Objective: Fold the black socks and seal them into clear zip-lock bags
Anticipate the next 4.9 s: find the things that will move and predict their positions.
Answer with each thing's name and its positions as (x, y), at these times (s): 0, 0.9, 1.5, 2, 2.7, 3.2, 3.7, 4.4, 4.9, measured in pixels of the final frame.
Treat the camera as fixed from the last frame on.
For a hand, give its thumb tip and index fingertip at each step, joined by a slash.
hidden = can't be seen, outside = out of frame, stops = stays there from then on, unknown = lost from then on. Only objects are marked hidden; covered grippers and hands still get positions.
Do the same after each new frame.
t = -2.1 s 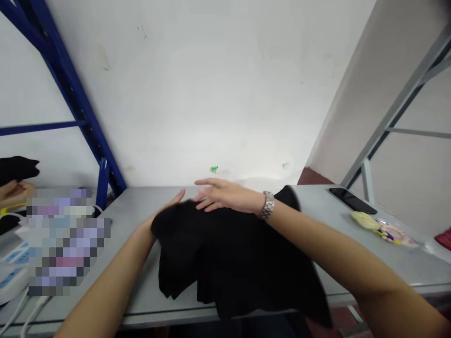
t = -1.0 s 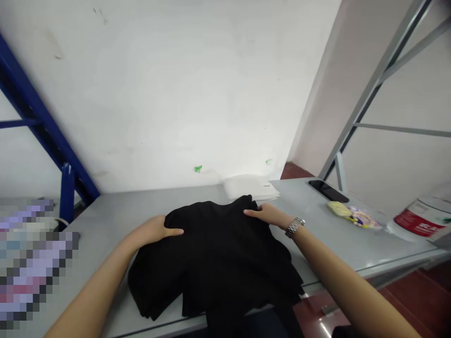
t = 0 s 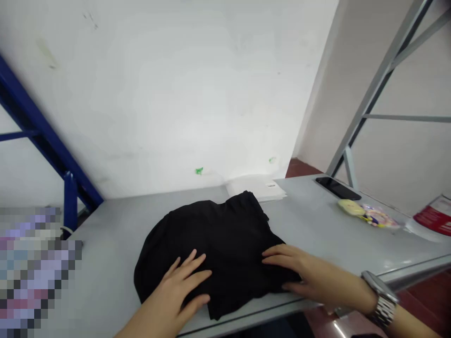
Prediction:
black fabric piece: (215, 246) (218, 248) (225, 258) (215, 252) (213, 249) (214, 254) (197, 247) (201, 229) (212, 220)
left hand: (206, 300)/(216, 276) (189, 218)/(186, 208) (174, 263)/(182, 261) (157, 253)/(153, 241) (197, 220)/(203, 229) (201, 228)/(205, 228) unknown
right hand: (289, 295)/(262, 267) (254, 212)/(249, 196) (279, 248)/(278, 254) (264, 240)/(262, 226) (226, 228)/(221, 217) (230, 250)/(240, 244) (198, 199)/(193, 186) (220, 236)/(210, 234) (229, 200)/(220, 201)

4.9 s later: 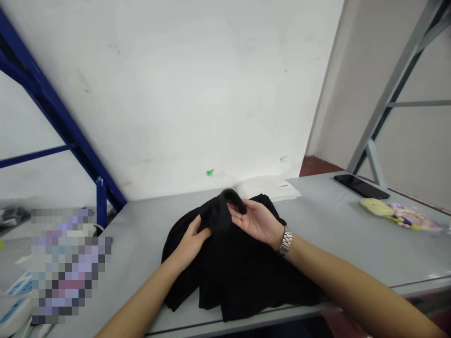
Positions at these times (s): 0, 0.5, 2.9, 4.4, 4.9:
black fabric piece: (222, 218) (230, 216) (236, 218) (213, 186) (214, 192)
clear zip-lock bag: hidden hidden (208, 202) (218, 185) (217, 189)
left hand: (214, 227)/(215, 210) (223, 220)/(218, 206) (214, 205)/(216, 211) outside/(320, 326) unknown
right hand: (238, 199)/(229, 200) (242, 206)/(227, 193) (237, 213)/(235, 208) (215, 176)/(213, 176) unknown

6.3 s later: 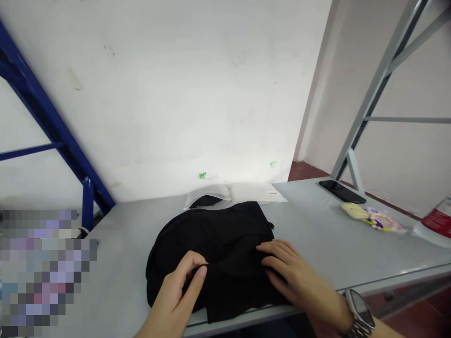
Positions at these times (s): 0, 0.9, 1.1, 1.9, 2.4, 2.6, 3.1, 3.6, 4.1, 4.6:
black fabric piece: (229, 258) (222, 245) (227, 243) (231, 236) (196, 260) (220, 244) (234, 232) (244, 248) (291, 218) (345, 229)
left hand: (207, 269)/(209, 278) (187, 221)/(186, 221) (176, 236)/(178, 238) unknown
right hand: (270, 271)/(261, 266) (260, 220)/(257, 218) (274, 228)/(273, 231) (284, 209)/(283, 204) (196, 276)/(194, 241) (233, 216)/(230, 211) (240, 241)/(233, 224) (253, 241)/(249, 233) (290, 220)/(290, 206) (338, 228)/(339, 222)

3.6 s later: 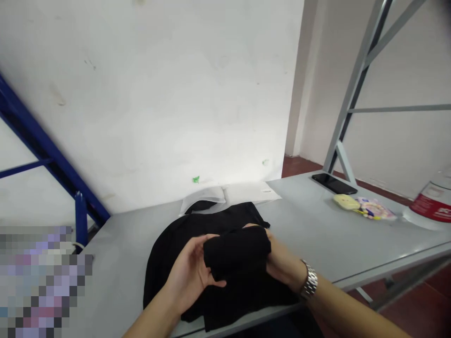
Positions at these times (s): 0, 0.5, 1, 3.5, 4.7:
black fabric piece: (237, 251) (281, 216) (335, 223) hidden (201, 199)
clear zip-lock bag: hidden (247, 190) (252, 191) hidden (203, 197)
left hand: (213, 241)/(219, 240) (245, 210)/(244, 203) (251, 193)/(249, 189) (231, 323)/(237, 289) (180, 234)/(180, 225)
right hand: (244, 243)/(241, 235) (280, 219)/(281, 205) (328, 222)/(330, 216) unknown

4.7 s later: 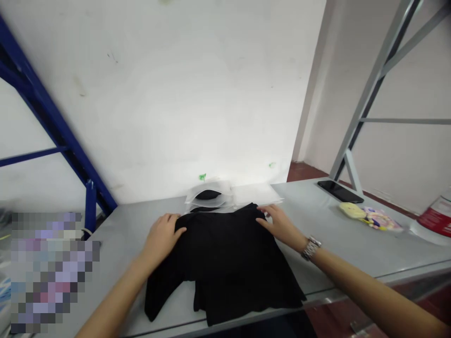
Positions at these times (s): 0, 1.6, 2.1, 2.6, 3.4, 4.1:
black fabric piece: (218, 249) (216, 249) (212, 257) (220, 246) (190, 269) (215, 214)
left hand: (186, 227)/(185, 218) (163, 258)/(160, 259) (149, 249)/(158, 242) (244, 276)/(223, 239) (179, 266)/(180, 253) (220, 219)/(212, 212)
right hand: (258, 219)/(255, 212) (262, 238)/(262, 234) unknown

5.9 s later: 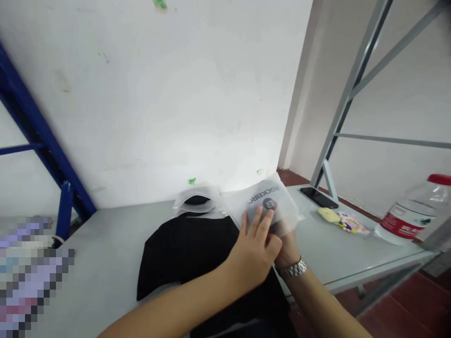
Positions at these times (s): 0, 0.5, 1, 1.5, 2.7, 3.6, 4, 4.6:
black fabric piece: (268, 218) (228, 200) (192, 194) (197, 195) stops
black fabric piece: (197, 252) (197, 252) (197, 252) (197, 252) (215, 257) (212, 260) (211, 257) (214, 246)
clear zip-lock bag: (262, 207) (226, 194) (194, 191) (198, 191) stops
left hand: (268, 243)/(274, 242) (222, 224)/(232, 224) (173, 204)/(178, 201) (189, 295)/(192, 265) (175, 230)/(173, 225) (155, 263)/(153, 253) (152, 249)/(149, 253) (174, 249)/(174, 250)
right hand: (260, 214)/(253, 206) (213, 201)/(211, 203) (190, 183)/(189, 182) (247, 316)/(230, 289) (252, 238)/(251, 228) (263, 252)/(258, 237) (262, 247)/(262, 241) (254, 216)/(258, 208)

